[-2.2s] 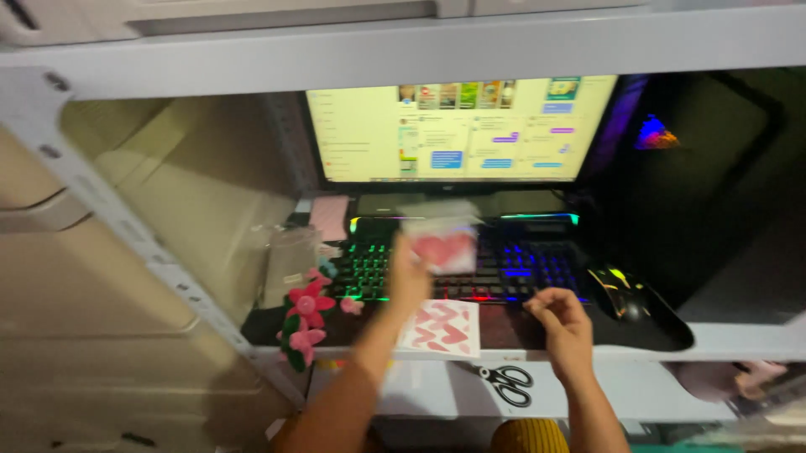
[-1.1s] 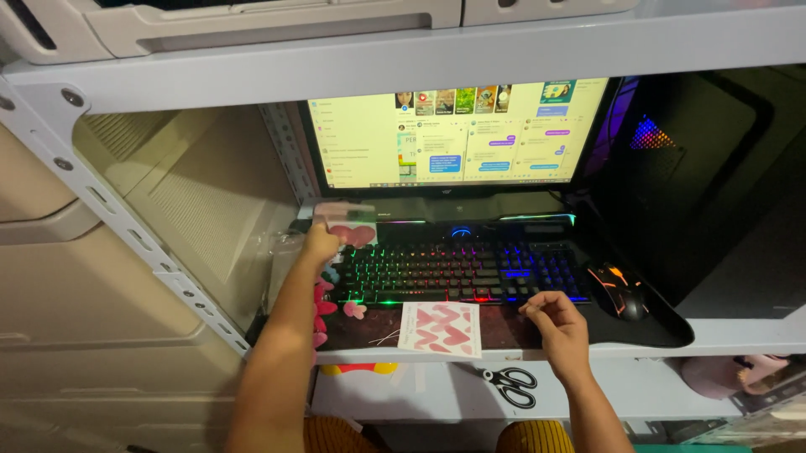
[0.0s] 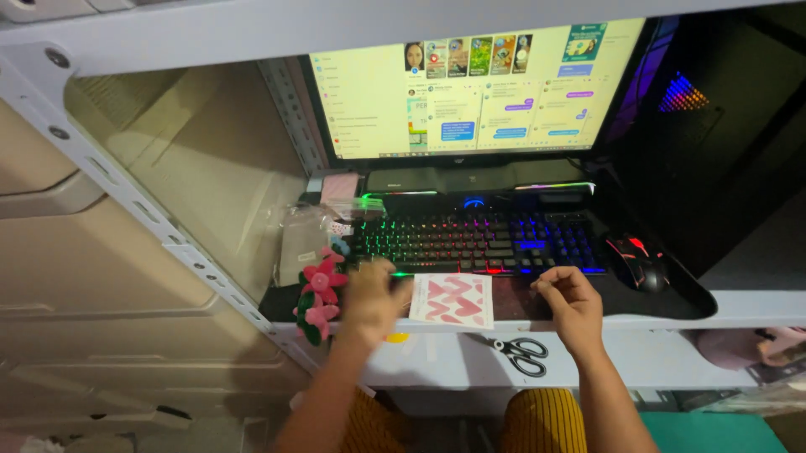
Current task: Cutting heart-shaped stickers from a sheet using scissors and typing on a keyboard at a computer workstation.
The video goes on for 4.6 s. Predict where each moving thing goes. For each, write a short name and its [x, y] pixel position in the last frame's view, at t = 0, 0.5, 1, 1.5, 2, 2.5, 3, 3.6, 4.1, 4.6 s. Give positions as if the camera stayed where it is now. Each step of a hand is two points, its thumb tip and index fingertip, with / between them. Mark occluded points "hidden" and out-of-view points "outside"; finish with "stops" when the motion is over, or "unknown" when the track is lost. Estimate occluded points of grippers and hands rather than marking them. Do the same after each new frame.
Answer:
white card with pink hearts: [452, 301] [452, 301] [462, 301] [465, 300] [464, 300] [465, 293] [483, 301] [417, 305] [412, 297] [397, 310]
black-handled scissors: [511, 351] [511, 351] [511, 351] [511, 351] [511, 351] [511, 351] [511, 351] [517, 352] [515, 367] [471, 435]
left hand: [413, 284]/[392, 272] [425, 301]/[415, 294] [469, 335]/[462, 314] [458, 327]/[456, 320] [458, 332]/[456, 320] [451, 305]/[452, 303] [404, 304]/[415, 303] [388, 318]/[351, 285] [408, 330]/[397, 301] [392, 353]/[373, 318]
right hand: [541, 283]/[542, 279] [506, 343]/[500, 351] [492, 322]/[486, 337] [489, 321]/[490, 330] [489, 322]/[488, 327] [491, 325]/[506, 333] [520, 320]/[520, 332] [498, 351]/[501, 344] [526, 382]/[529, 368] [490, 444]/[474, 416]

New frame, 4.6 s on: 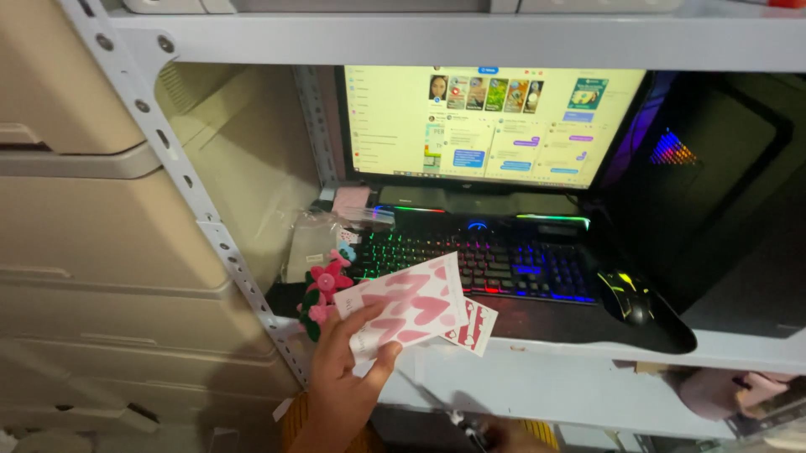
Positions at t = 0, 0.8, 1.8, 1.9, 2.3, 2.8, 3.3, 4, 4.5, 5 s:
white card with pink hearts: [403, 305] [399, 326] [403, 324] [403, 324] [404, 323] [420, 340] [412, 344] [445, 343] [413, 304] [412, 302]
black-handled scissors: [462, 425] [336, 446] [371, 382] [416, 379] [407, 359] [422, 356] [442, 356] [530, 343] [464, 378] [423, 379]
left hand: [395, 344]/[381, 309] [388, 374]/[378, 329] [394, 366]/[382, 326] [394, 367]/[381, 325] [395, 365]/[380, 324] [410, 377]/[398, 337] [389, 365]/[392, 333] [464, 413]/[457, 385] [434, 339]/[427, 322] [435, 337]/[429, 323]
right hand: outside/[457, 434] [471, 431]/[450, 432] [490, 430]/[456, 430] [476, 439]/[464, 431] [477, 420]/[465, 432] [483, 418]/[458, 410] [484, 414]/[464, 410] [480, 360]/[496, 353] [467, 443]/[457, 420] [464, 442]/[451, 432]

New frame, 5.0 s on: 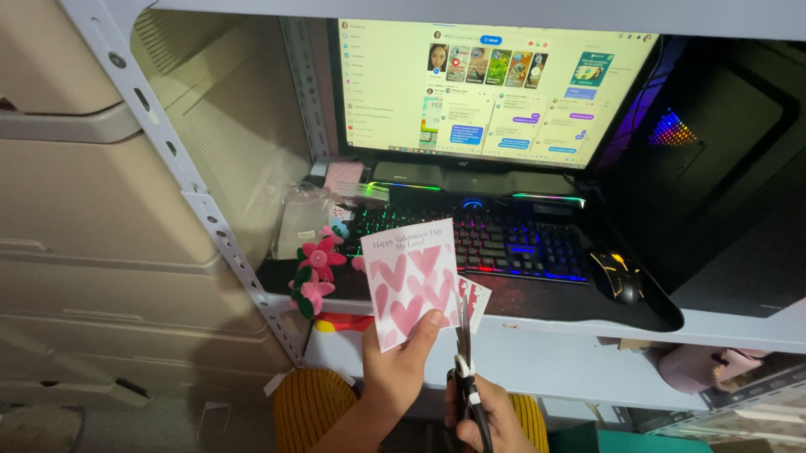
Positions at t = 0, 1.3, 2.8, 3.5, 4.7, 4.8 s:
white card with pink hearts: [411, 282] [431, 299] [412, 266] [426, 287] [431, 292] [432, 292]
left hand: [435, 317]/[428, 303] [447, 335]/[437, 329] [388, 310]/[335, 269] [394, 320]/[397, 298] [400, 325]/[401, 304] [400, 326]/[400, 305]
right hand: [464, 422]/[448, 411] [470, 400]/[451, 409] [476, 412]/[449, 426] [479, 407]/[448, 418] [471, 392]/[452, 403] [471, 392]/[453, 404]

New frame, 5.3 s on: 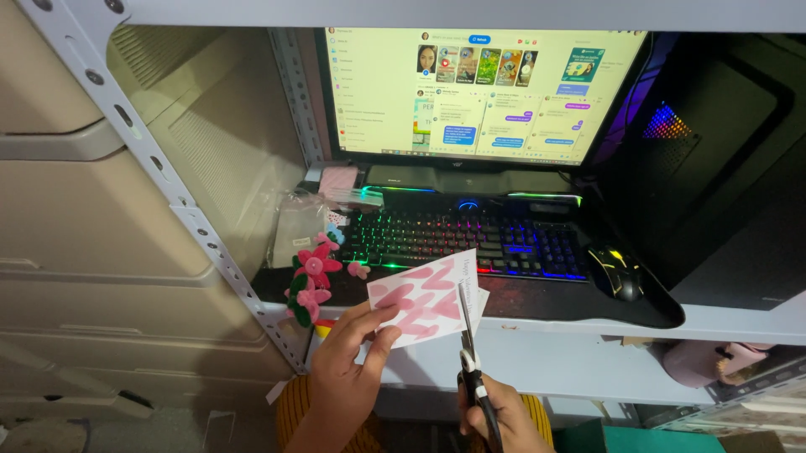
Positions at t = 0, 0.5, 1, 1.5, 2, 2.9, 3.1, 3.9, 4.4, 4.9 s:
white card with pink hearts: [422, 298] [425, 308] [429, 316] [429, 320] [413, 303] [415, 307] [413, 307] [424, 321] [430, 330] [434, 382]
black-handled scissors: [470, 369] [472, 370] [476, 366] [479, 362] [475, 378] [471, 375] [471, 373] [476, 369] [482, 368] [518, 326]
left hand: [394, 333]/[394, 311] [396, 341]/[394, 317] [400, 345]/[401, 323] [403, 349]/[404, 328] [393, 336]/[391, 315] [395, 339]/[392, 320] [392, 341]/[392, 321] [401, 351]/[398, 329] [407, 357]/[406, 334] [414, 374]/[434, 366]
right hand: [471, 402]/[462, 412] [475, 400]/[448, 399] [472, 393]/[457, 400] [472, 385]/[459, 393] [485, 410]/[458, 419] [479, 411]/[462, 417] [474, 409]/[469, 421] [473, 400]/[461, 405] [469, 395]/[461, 399] [468, 373]/[474, 359]

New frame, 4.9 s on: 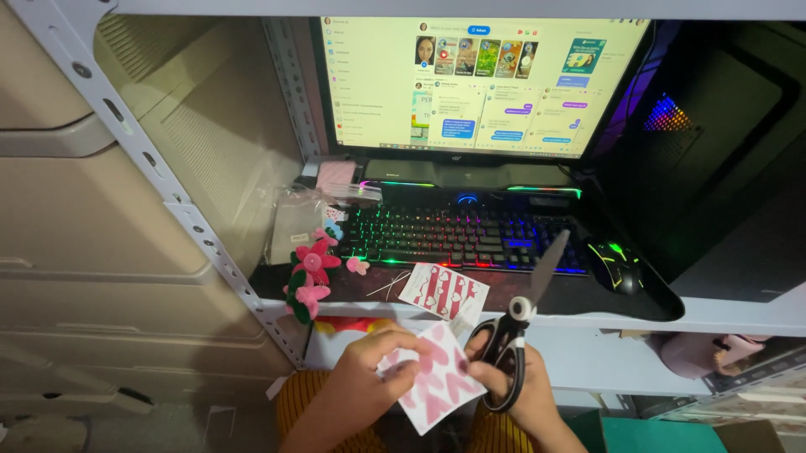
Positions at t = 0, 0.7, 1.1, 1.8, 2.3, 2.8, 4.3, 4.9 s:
white card with pink hearts: [432, 375] [400, 298] [401, 293] [399, 290] [408, 300] [412, 308] [437, 289] [425, 290]
black-handled scissors: [516, 318] [474, 351] [460, 373] [457, 368] [461, 366] [462, 363] [483, 347] [481, 351]
left hand: [412, 367]/[432, 359] [415, 322]/[416, 335] [417, 313]/[421, 311] [416, 312]/[419, 308] [423, 324]/[416, 334] [426, 330]/[422, 332] [417, 294]/[416, 265] [372, 244]/[370, 220]
right hand: [466, 366]/[472, 351] [476, 397]/[458, 371] [466, 413]/[440, 400] [461, 408]/[447, 410] [462, 404]/[444, 404] [459, 400]/[450, 410] [476, 370]/[475, 360] [451, 264]/[451, 234]

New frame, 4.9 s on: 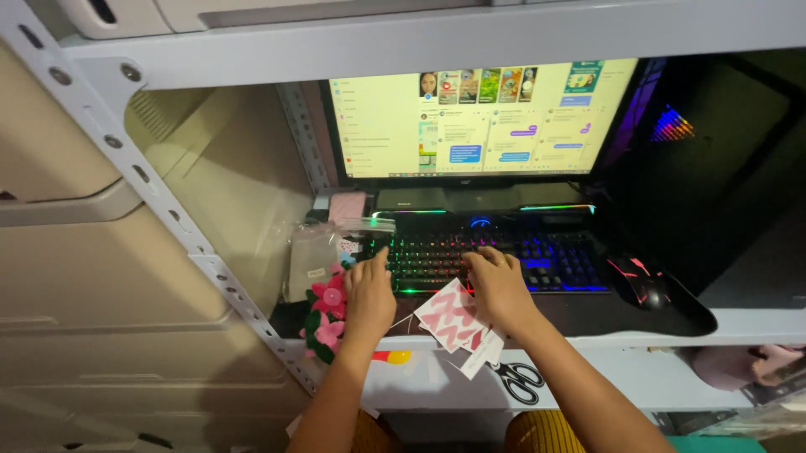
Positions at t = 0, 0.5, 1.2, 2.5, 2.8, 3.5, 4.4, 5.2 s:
left hand: [388, 274]/[384, 250] [398, 274]/[388, 255] [386, 275]/[391, 251] [389, 276]/[391, 252] [390, 276]/[393, 252] [392, 277]/[392, 254] [401, 274]/[390, 244] [420, 288]/[390, 247]
right hand: [468, 289]/[466, 259] [462, 283]/[467, 266] [416, 301]/[424, 261] [440, 296]/[457, 262] [414, 304]/[421, 264] [439, 301]/[453, 268] [443, 299]/[440, 287] [444, 291]/[460, 257]

